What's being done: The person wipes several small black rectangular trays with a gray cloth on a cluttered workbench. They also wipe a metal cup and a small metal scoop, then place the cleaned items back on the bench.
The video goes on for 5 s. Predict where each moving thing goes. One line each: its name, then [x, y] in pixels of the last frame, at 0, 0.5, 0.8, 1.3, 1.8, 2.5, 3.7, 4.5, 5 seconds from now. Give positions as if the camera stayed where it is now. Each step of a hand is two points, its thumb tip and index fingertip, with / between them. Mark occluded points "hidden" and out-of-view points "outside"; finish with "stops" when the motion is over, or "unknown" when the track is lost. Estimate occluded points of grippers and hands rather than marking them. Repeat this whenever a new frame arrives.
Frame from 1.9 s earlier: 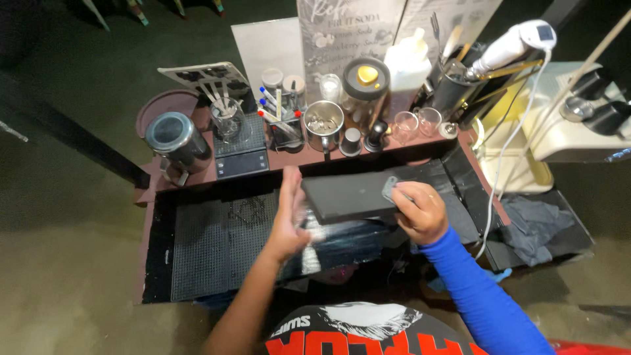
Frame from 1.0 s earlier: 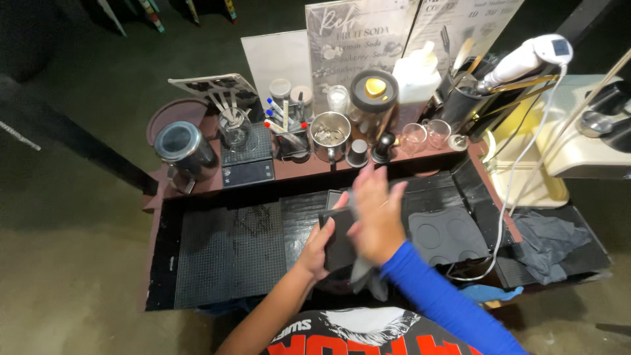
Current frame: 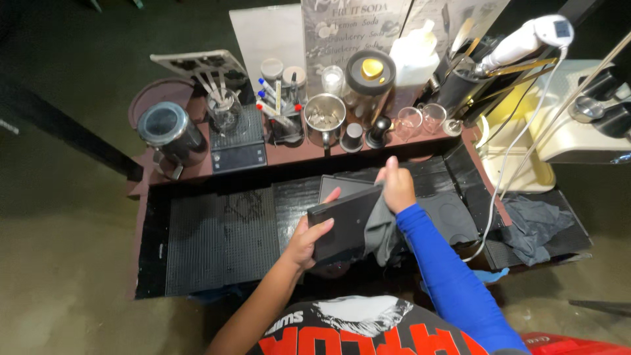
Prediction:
black rectangular tray: [345, 225] [370, 197] [356, 206] [330, 227] [320, 196] [311, 161] hidden hidden hidden
black rectangular tray: [340, 187] [340, 187] [340, 187] [340, 187] [340, 187] [340, 187] [340, 187] [309, 99] [332, 155]
gray cloth: [381, 229] [332, 254] [326, 263] [352, 243] [381, 228] [376, 212] [376, 212] [376, 212] [381, 197]
left hand: [332, 223]/[338, 192] [316, 205]/[336, 190] [281, 204]/[323, 189] [326, 219]/[327, 195] [276, 195]/[293, 175] [291, 184]/[269, 158] [278, 155]/[269, 156] [314, 175]/[301, 175] [316, 189]/[311, 181]
right hand: [392, 160]/[379, 183] [324, 198]/[332, 162] [299, 227]/[287, 193] [346, 188]/[341, 167] [390, 183]/[395, 180] [343, 156]/[346, 148] [336, 139]/[335, 132] [360, 164]/[366, 148] [387, 186]/[395, 182]

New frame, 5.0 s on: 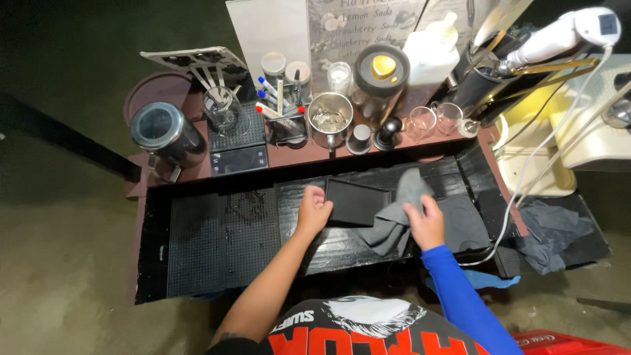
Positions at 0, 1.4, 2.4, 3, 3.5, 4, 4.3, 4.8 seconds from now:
black rectangular tray: [355, 203] [331, 213] [344, 218] [337, 209] [339, 207] [324, 208] [341, 206] [335, 208]
gray cloth: [396, 217] [397, 187] [386, 185] [362, 215] [349, 250] [356, 218] [336, 241] [348, 219]
left hand: [329, 202]/[324, 192] [270, 224]/[299, 204] [331, 252]/[328, 217] [316, 247]/[311, 212] [308, 238]/[310, 213] [284, 225]/[297, 204] [296, 227]/[319, 222] [297, 230]/[313, 224]
right hand: [404, 206]/[413, 202] [388, 198]/[390, 202] [388, 206]/[394, 182] [357, 244]/[349, 229] [356, 237]/[351, 224] [346, 248]/[344, 221] [329, 265]/[317, 238] [323, 263]/[316, 231]

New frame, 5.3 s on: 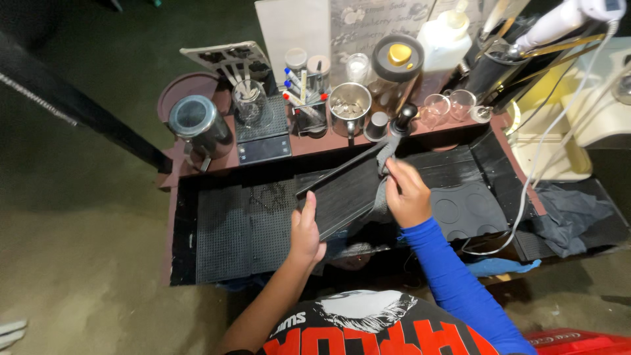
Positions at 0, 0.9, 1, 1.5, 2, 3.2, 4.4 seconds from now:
black rectangular tray: [343, 193] [372, 185] [376, 204] [355, 233] [346, 199] [338, 161] [249, 245]
gray cloth: [385, 173] [365, 215] [369, 209] [376, 209] [402, 210] [418, 234] [418, 234]
left hand: [310, 195]/[322, 187] [347, 184]/[376, 196] [356, 198]/[376, 196] [327, 201]/[364, 217] [313, 210]/[319, 203] [308, 162]/[302, 153] [243, 258]/[228, 248]
right hand: [393, 176]/[392, 158] [354, 256]/[352, 219] [356, 235]/[356, 195] [384, 163]/[384, 173] [407, 168]/[417, 161] [367, 158]/[367, 154] [269, 280]/[268, 271]

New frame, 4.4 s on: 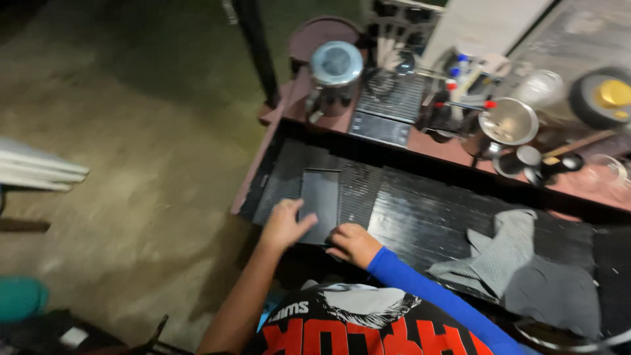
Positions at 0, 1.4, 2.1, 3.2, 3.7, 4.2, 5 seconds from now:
black rectangular tray: [319, 206] [291, 188] [283, 186] stops
steel pitcher with handle: [334, 75] [334, 75] [314, 160] [333, 181] [333, 180] [328, 170] [328, 170]
clear drinking glass: [392, 76] [392, 76] [392, 76] [392, 76] [392, 76] [410, 106] [278, 184]
left hand: [313, 218]/[301, 201] [286, 223]/[275, 205] [313, 218]/[291, 178] [333, 207]/[307, 178] [334, 205]/[307, 176] [331, 219]/[290, 181] [278, 215]/[275, 204]
right hand: [332, 250]/[334, 241] [304, 168]/[317, 169] [308, 193]/[332, 128] [333, 207]/[349, 174] [361, 177]/[371, 164] [392, 119]/[430, 83] [288, 206]/[286, 173]

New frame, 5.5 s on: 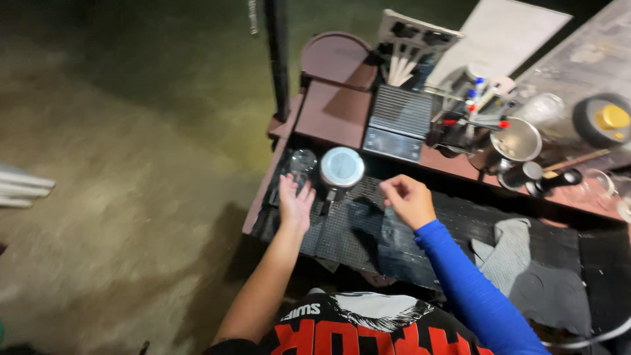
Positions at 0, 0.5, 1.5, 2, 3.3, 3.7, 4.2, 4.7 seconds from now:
black digital scale: [398, 123] [398, 123] [404, 107] [392, 175] [374, 206] [392, 181] [400, 169] [406, 176]
left hand: [281, 179]/[290, 175] [275, 150]/[286, 148] [371, 131]/[367, 116] [353, 214]/[346, 192] [361, 247]/[346, 220] [392, 222]/[361, 193] [396, 205]/[364, 180] [391, 191]/[370, 173]
right hand: [383, 185]/[383, 186] [418, 143]/[403, 151] [424, 139]/[425, 155] [415, 219]/[419, 208] [391, 224]/[392, 205] [427, 198]/[416, 189] [438, 173]/[428, 169] [439, 195]/[434, 184]

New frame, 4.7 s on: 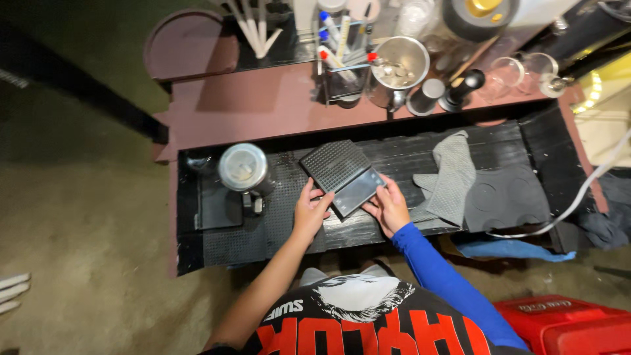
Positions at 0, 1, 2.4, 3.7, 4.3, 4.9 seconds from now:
gray cloth: [447, 182] [447, 182] [409, 183] [499, 196] [476, 210] [408, 196]
small dark metal cup: hidden hidden hidden outside [597, 195] [428, 194]
left hand: [332, 195]/[311, 179] [344, 209]/[324, 166] [364, 224]/[356, 194] [486, 172]/[469, 181] [443, 168]/[476, 173] [420, 174]/[429, 182]
right hand: [380, 187]/[375, 175] [363, 206]/[381, 189] [403, 213]/[402, 207] outside [630, 201]/[613, 175] [449, 219]/[435, 199]

